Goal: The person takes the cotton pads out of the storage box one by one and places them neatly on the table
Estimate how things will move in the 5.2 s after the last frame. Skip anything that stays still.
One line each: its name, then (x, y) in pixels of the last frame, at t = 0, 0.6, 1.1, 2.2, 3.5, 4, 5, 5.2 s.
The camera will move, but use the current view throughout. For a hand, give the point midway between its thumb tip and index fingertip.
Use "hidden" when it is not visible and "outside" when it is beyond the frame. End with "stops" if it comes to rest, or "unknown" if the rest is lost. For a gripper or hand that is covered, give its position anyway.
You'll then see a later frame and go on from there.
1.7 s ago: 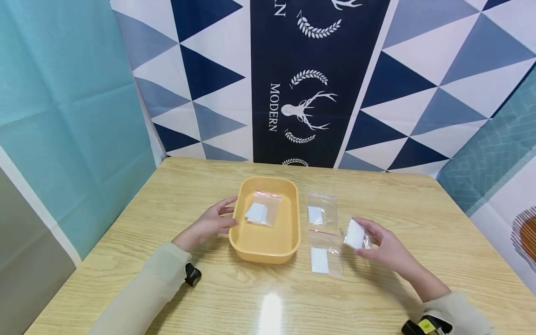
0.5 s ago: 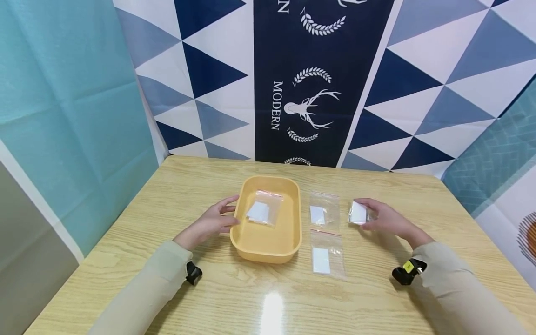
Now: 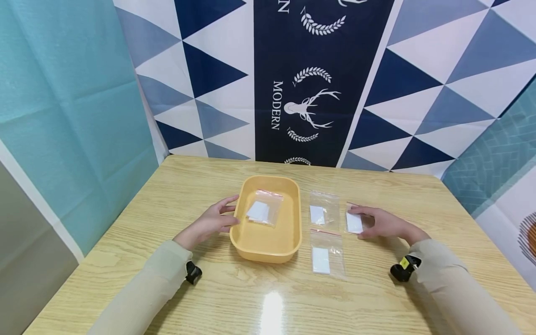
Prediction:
right hand: (361, 224) (361, 219) (365, 198) (336, 187) (294, 168) (282, 164) (264, 187) (264, 195)

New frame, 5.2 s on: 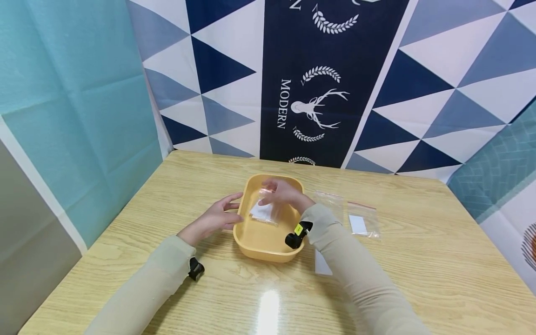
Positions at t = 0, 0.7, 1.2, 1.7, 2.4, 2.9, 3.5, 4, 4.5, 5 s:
cotton pad in clear zip bag: (264, 209) (264, 207) (263, 201) (264, 192) (272, 187) (291, 202) (325, 225) (353, 241) (374, 259) (371, 274)
right hand: (269, 194) (273, 208) (274, 202) (273, 193) (280, 188) (297, 201) (328, 224) (356, 240) (377, 259) (375, 274)

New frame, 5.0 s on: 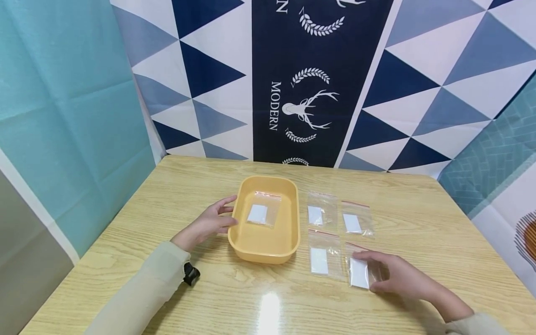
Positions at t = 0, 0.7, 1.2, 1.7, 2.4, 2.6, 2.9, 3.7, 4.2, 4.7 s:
right hand: (369, 271) (374, 275) (370, 263) (362, 231) (338, 206) (329, 201) (315, 190) (290, 168) (274, 168) (264, 188)

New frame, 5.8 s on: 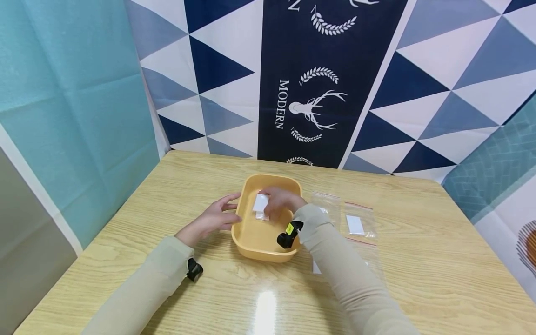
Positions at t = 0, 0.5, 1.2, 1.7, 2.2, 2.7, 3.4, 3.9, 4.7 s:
cotton pad in clear zip bag: (263, 203) (264, 188) (273, 188) (286, 196) (314, 210) (348, 222) (391, 233) (400, 224) (392, 232)
right hand: (271, 207) (270, 191) (279, 190) (291, 197) (318, 209) (351, 221) (396, 231) (406, 225) (398, 233)

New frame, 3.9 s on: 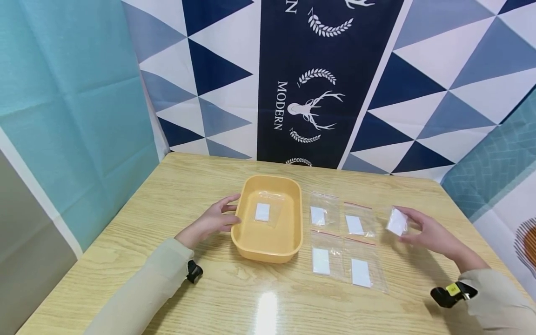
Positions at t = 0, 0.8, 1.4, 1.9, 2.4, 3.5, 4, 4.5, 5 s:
cotton pad in clear zip bag: (399, 222) (391, 230) stops
right hand: (404, 224) (397, 232) (397, 234) (399, 221) (389, 203) (335, 189) (314, 179) (302, 166) (288, 165)

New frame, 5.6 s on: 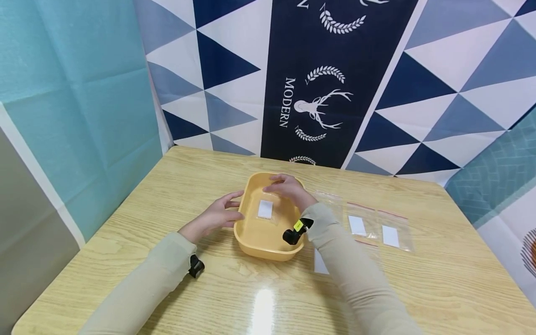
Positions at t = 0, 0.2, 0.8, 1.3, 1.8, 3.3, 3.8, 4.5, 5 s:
cotton pad in clear zip bag: (268, 208) (268, 208) (268, 208) (269, 206) (271, 192) (300, 201) (335, 226) (389, 259) hidden
right hand: (275, 184) (273, 192) (274, 210) (279, 209) (279, 195) (305, 205) (339, 228) (392, 260) unknown

